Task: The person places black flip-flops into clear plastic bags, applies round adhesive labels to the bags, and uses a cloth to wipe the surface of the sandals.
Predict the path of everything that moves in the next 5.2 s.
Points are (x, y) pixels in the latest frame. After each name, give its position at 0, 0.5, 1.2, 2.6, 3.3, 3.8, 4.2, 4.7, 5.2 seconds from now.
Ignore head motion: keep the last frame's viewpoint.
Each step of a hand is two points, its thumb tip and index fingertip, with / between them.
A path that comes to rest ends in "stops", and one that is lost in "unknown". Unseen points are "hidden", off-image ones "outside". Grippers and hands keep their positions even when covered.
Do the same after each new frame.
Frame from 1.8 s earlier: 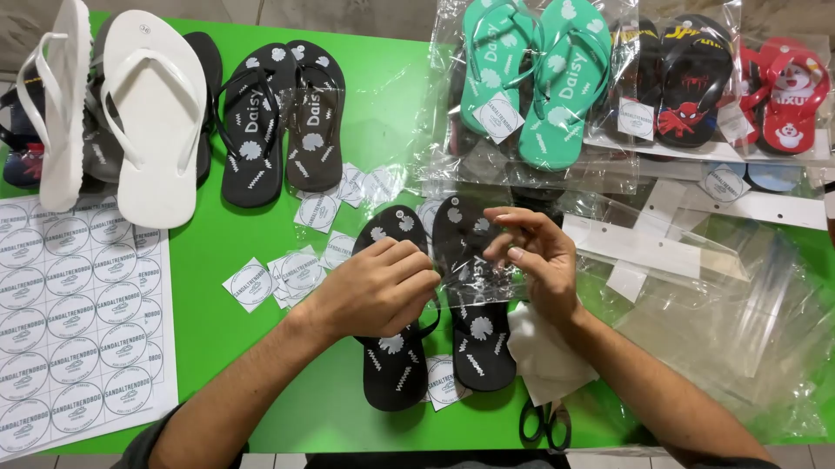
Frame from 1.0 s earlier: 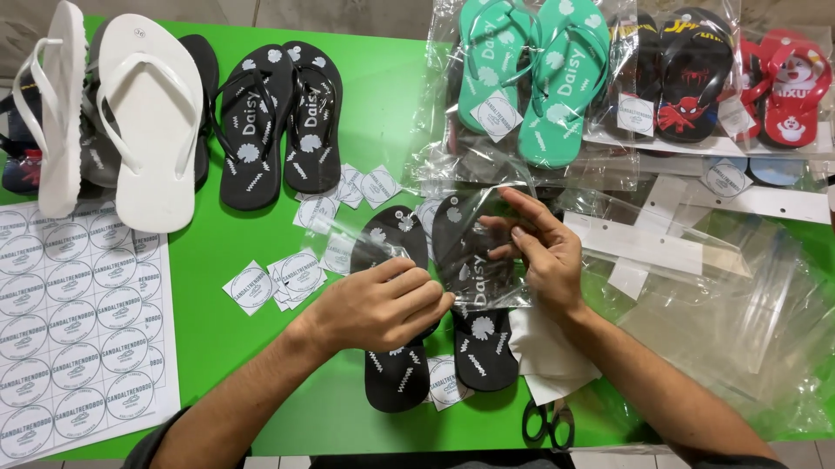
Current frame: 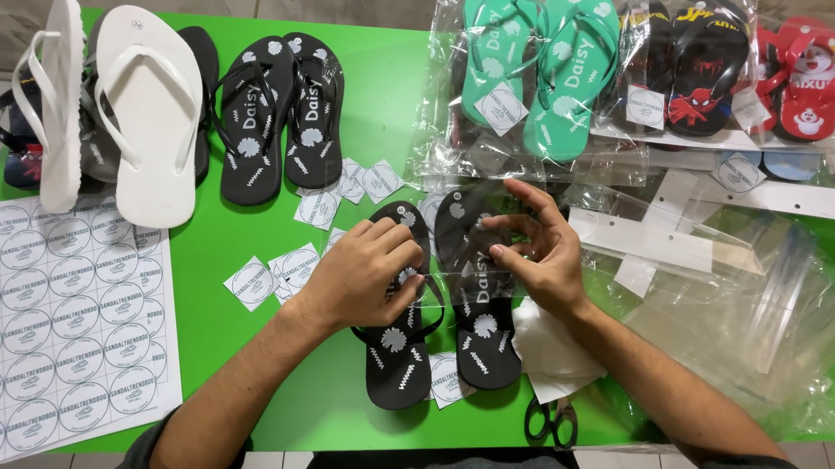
left hand: (416, 276)/(410, 268) (412, 275)/(410, 260) (409, 275)/(407, 259) (430, 276)/(419, 277) (413, 276)/(408, 266) (417, 283)/(402, 280) (402, 273)/(408, 258) (397, 288)/(386, 285) (370, 285)/(366, 279)
right hand: (493, 248)/(512, 185) (505, 243)/(517, 199) (473, 279)/(479, 278) (474, 281)/(483, 288) (481, 289)/(492, 295) (490, 277)/(498, 287) (490, 281)/(499, 290) stops

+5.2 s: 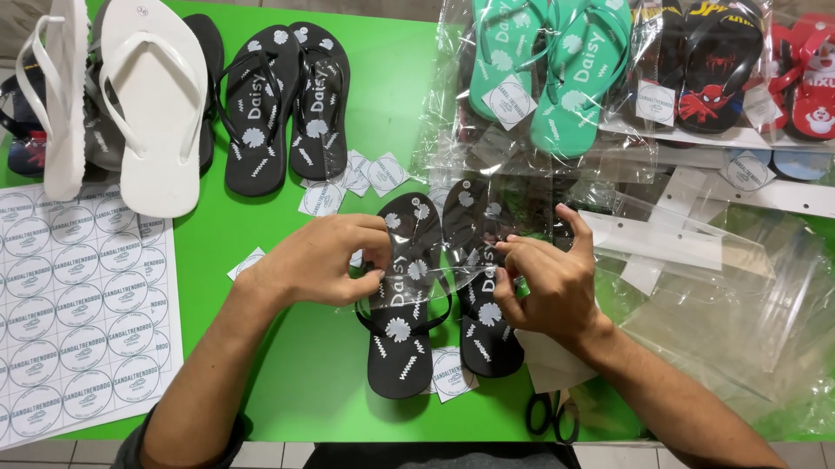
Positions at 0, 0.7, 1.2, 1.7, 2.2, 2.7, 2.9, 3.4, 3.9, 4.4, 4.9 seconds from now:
clear plastic bag: (441, 169) (439, 167) (442, 165) (439, 166) (435, 166) (425, 162) (416, 154) (420, 150) (416, 140) stops
left hand: (377, 276)/(373, 270) (368, 275)/(365, 268) (355, 285)/(341, 285) (351, 200)/(324, 211) (339, 207)/(322, 194) (302, 162)/(280, 140) (279, 144)/(250, 130) (370, 201)/(374, 190) (400, 268)/(399, 232) (391, 235)/(396, 218) (403, 252)/(409, 232)
right hand: (499, 270)/(511, 283) (502, 270)/(515, 284) (500, 265)/(517, 283) (517, 255)/(520, 259) (486, 276)/(476, 251) (510, 261)/(498, 257) (506, 257)/(486, 259) (500, 246)/(485, 252) (499, 249)/(484, 255) (509, 244)/(484, 240) (510, 245)/(493, 243)

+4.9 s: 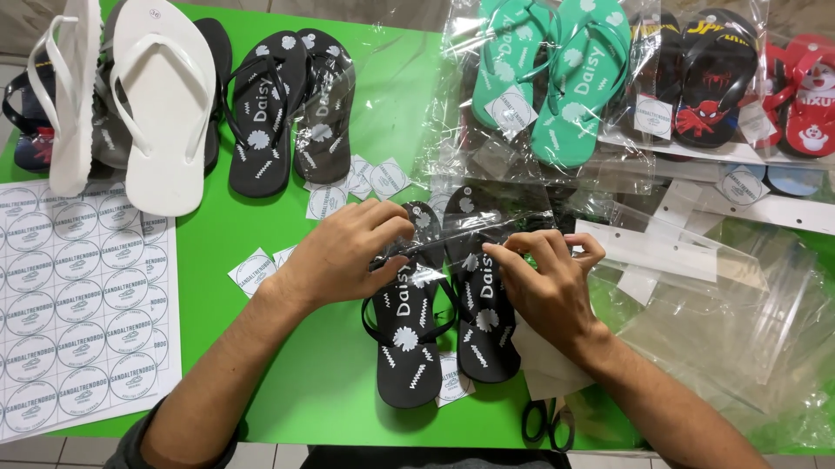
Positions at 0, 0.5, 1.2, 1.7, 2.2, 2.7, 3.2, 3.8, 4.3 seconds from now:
clear plastic bag: (420, 143) (417, 141) (418, 142) (414, 142) (418, 143) (420, 145) (417, 140) (397, 120) (394, 123)
black Daisy flip-flop: (406, 306) (406, 306) (406, 306) (406, 306) (406, 306) (406, 306) (406, 306) (467, 345) (440, 363)
black Daisy flip-flop: (484, 284) (484, 284) (484, 284) (484, 284) (484, 284) (484, 284) (484, 283) (466, 277) (448, 277)
left hand: (403, 256)/(409, 236) (399, 256)/(403, 231) (385, 212)/(399, 221) (407, 237)/(405, 190) (413, 236)/(421, 194) (409, 231)/(411, 178) (403, 223)/(405, 170) (369, 198)/(362, 138) (372, 202)/(369, 143)
right hand: (509, 251)/(491, 249) (510, 249)/(497, 250) (488, 260)/(506, 223) (488, 269)/(482, 246) (490, 276)/(488, 272) (469, 318)/(455, 305) (452, 319)/(432, 289) (490, 328)/(484, 318) (447, 340)/(443, 318)

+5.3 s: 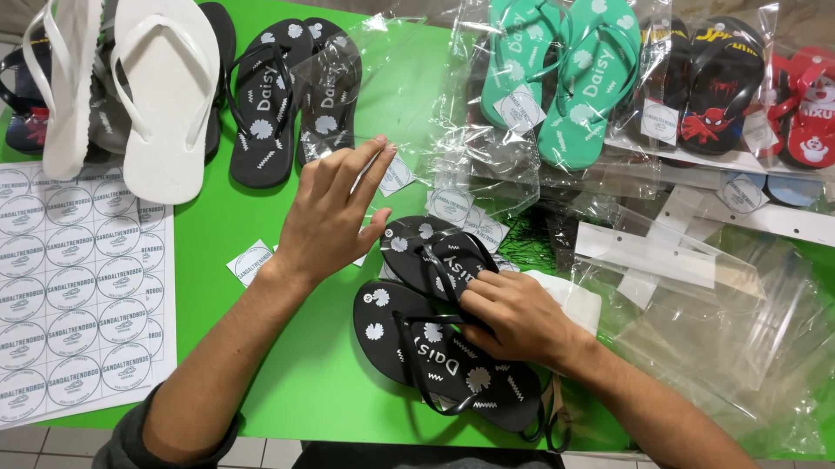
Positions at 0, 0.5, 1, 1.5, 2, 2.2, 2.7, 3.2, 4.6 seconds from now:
clear plastic bag: (411, 128) (417, 129) (421, 131) (412, 129) (397, 136) (393, 137) (405, 144) (416, 158) (418, 150)
black Daisy flip-flop: (444, 357) (463, 382) (498, 411) (496, 376) (485, 329) (476, 320) (475, 311) (466, 298) (431, 222)
black Daisy flip-flop: (454, 270) (466, 297) (486, 314) (492, 280) (505, 251) (506, 248) (517, 247) (516, 241) (491, 160)
left hand: (383, 207)/(393, 149) (388, 218)/(398, 159) (404, 243)/(429, 184) (392, 221)/(423, 187) (388, 225)/(424, 189) (381, 223)/(426, 190) (389, 229)/(439, 200) (412, 241)/(456, 217) (425, 293)/(497, 268)
right hand: (456, 327)/(473, 312) (483, 349)/(508, 344) (535, 372)/(556, 361) (518, 329)/(558, 327) (507, 291)/(549, 296) (508, 284)/(542, 293) (513, 280)/(540, 290) (510, 267)/(533, 283) (499, 205)/(498, 203)

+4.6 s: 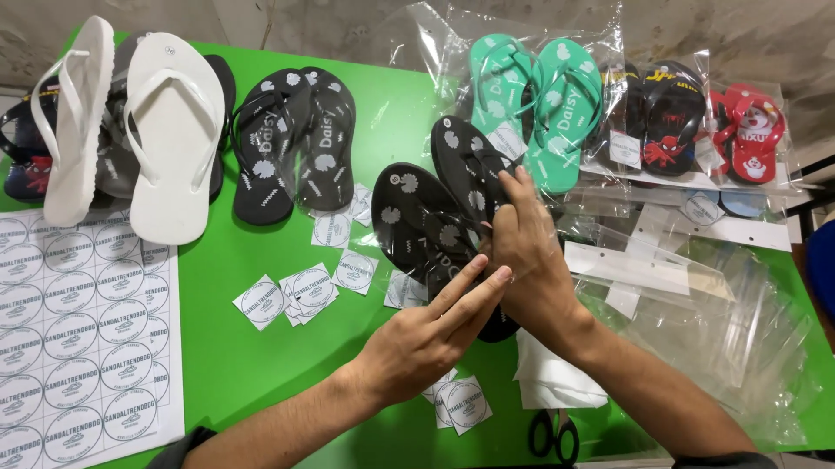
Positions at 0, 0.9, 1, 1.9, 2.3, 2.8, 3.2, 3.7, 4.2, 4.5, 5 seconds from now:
clear plastic bag: (424, 182) (395, 183) (401, 192) (408, 234) (425, 249) (396, 278) (403, 294) (400, 297) (397, 294) (395, 292) (403, 286)
black Daisy flip-flop: (437, 248) (410, 254) (422, 253) (405, 271) (404, 272) (397, 303) (391, 312) (388, 313) (374, 301) (373, 301) (388, 306)
black Daisy flip-flop: (485, 189) (453, 182) (460, 182) (448, 185) (441, 189) (406, 224) (398, 237) (396, 244) (388, 234) (388, 239) (408, 246)
left hand: (438, 313)/(503, 285) (416, 323)/(412, 306) (361, 289)/(351, 273) (388, 287)/(407, 267) (437, 373)/(475, 356) (466, 348)/(522, 367) (505, 441)/(528, 400) (498, 425)/(526, 429) (487, 450)/outside (470, 466)/outside (364, 340)/(354, 349)
right hand: (497, 229)/(496, 226) (471, 234)/(466, 239) (474, 240)/(472, 229) (461, 246)/(447, 242) (449, 233)/(444, 233) (445, 259)/(437, 261) (421, 269)/(428, 271) (412, 282)/(417, 267) (403, 269)/(407, 267) (428, 322)/(424, 260) (560, 237)/(562, 255)

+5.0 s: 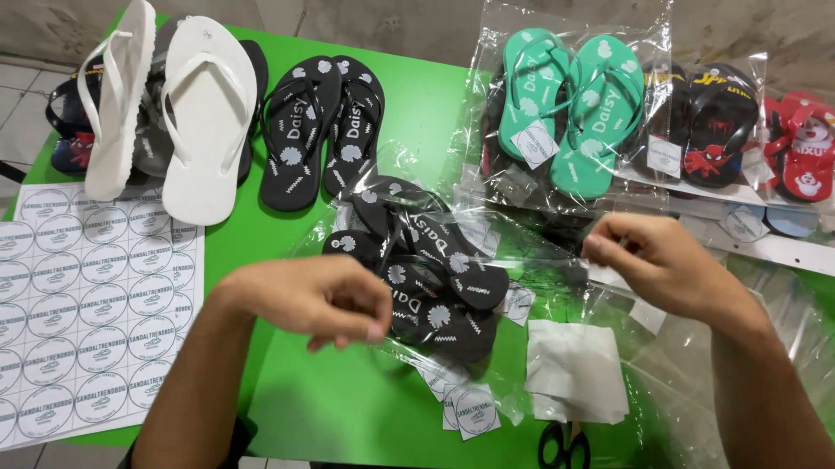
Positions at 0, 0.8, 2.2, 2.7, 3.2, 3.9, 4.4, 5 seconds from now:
clear plastic bag: (424, 287) (416, 299) (414, 309) (412, 308) (420, 305) (423, 299) (420, 294) (408, 286)
black Daisy flip-flop: (411, 302) (411, 302) (411, 302) (404, 308) (412, 303) (415, 302) (402, 283) (371, 275)
left hand: (381, 338)/(370, 345) (318, 217)/(306, 237) (313, 258)/(286, 261) (301, 255)/(286, 255) (308, 258)/(288, 247) (347, 233)/(334, 248) (320, 175)/(323, 170) (295, 193)/(294, 162)
right hand: (589, 248)/(589, 266) (536, 265)/(552, 282) (518, 283)/(520, 245) (471, 323)/(488, 288) (481, 320)/(483, 288) (478, 316)/(483, 276) (465, 315)/(481, 260) (484, 296)/(482, 257)

